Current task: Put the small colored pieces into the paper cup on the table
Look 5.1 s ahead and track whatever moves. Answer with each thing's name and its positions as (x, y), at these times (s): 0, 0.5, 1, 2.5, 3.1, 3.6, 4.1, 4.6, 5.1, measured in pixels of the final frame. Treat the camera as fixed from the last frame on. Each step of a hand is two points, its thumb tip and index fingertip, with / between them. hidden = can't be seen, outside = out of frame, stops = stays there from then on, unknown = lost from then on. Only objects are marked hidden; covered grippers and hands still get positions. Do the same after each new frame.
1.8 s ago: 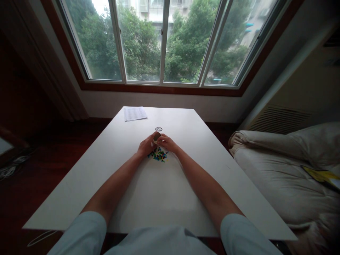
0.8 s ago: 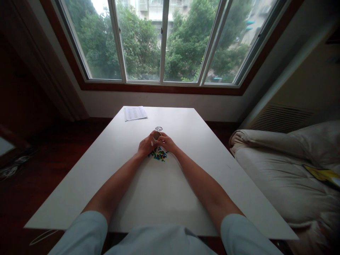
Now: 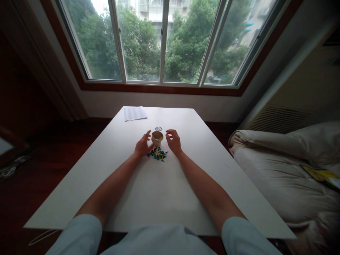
left hand: (153, 144)/(150, 131) (151, 146)/(152, 145) (153, 149)/(155, 149) (154, 149)/(155, 149) (153, 146)/(155, 145) (152, 142)/(155, 143) (152, 139)/(155, 139) (152, 140)/(154, 139) (154, 141)/(157, 136)
right hand: (167, 135)/(165, 132) (168, 142)/(165, 141) (174, 141)/(171, 141) (159, 139)/(157, 133) (164, 137)/(162, 134) (164, 139)/(161, 138) (163, 139)/(160, 139) (166, 138)/(163, 138) (166, 137)/(164, 137)

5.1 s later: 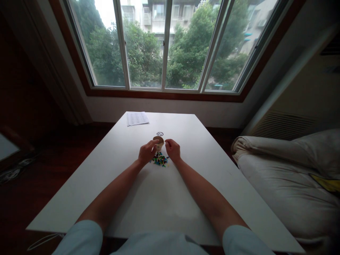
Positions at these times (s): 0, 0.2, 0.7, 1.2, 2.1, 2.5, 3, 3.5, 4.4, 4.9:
right hand: (168, 142)/(165, 143) (168, 142)/(165, 143) (167, 143)/(165, 143) (170, 142)/(168, 143) (162, 148)/(161, 148) (162, 147)/(161, 147) (163, 147)/(161, 147) (163, 146)/(162, 145) (161, 145)/(162, 145) (160, 145)/(163, 144)

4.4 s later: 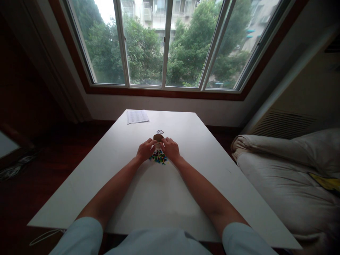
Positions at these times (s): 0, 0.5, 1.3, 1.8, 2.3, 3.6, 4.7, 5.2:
left hand: (154, 146)/(157, 144) (155, 146)/(157, 144) (151, 145)/(150, 147) (152, 159)/(152, 153) (151, 157)/(153, 155) (151, 157)/(154, 156) (153, 155)/(155, 156) (153, 151)/(159, 152)
right hand: (161, 143)/(162, 143) (160, 143)/(162, 142) (168, 144)/(170, 145) (168, 155)/(168, 153) (169, 154)/(167, 153) (168, 146)/(167, 146) (165, 138)/(164, 137) (167, 139)/(165, 138)

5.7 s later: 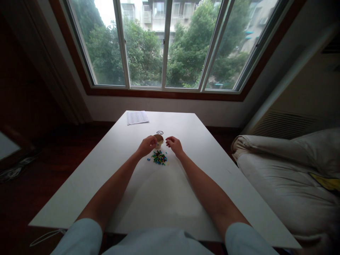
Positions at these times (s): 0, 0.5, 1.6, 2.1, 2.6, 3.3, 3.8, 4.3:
left hand: (155, 145)/(157, 144) (156, 141)/(157, 140) (155, 142)/(157, 142) (156, 144)/(157, 145) (157, 144)/(158, 145) (157, 144)/(158, 144) (156, 143)/(158, 142) (153, 149)/(152, 150)
right hand: (168, 141)/(166, 141) (169, 144)/(167, 144) (167, 149)/(168, 148) (167, 141)/(166, 141) (162, 140)/(161, 138) (163, 139)/(162, 140) (165, 145)/(166, 146) (165, 163)/(165, 156)

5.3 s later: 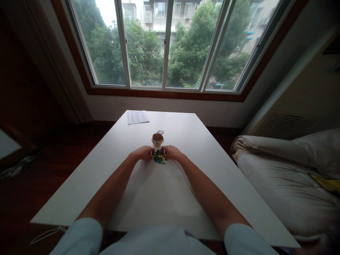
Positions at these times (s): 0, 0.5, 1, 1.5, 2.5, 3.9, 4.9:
small blue piece: hidden hidden hidden (151, 155) (157, 140) hidden hidden
left hand: (151, 157)/(153, 156) (151, 158)/(154, 158) (146, 160)/(151, 158) (149, 158)/(151, 159) (155, 144)/(157, 144) (152, 150)/(154, 151) (153, 151)/(155, 151)
right hand: (164, 156)/(163, 153) (164, 156)/(162, 152) (164, 155)/(163, 153) (165, 153)/(163, 153) (164, 154)/(163, 151) (161, 139)/(161, 138) (167, 161)/(168, 157)

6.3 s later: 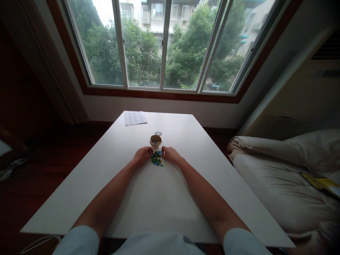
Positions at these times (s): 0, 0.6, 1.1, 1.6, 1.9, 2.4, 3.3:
right hand: (163, 155)/(163, 153) (163, 155)/(163, 153) (163, 153)/(162, 152) (163, 152)/(162, 151) (163, 149)/(160, 147) (160, 140)/(157, 138) (164, 149)/(162, 149)

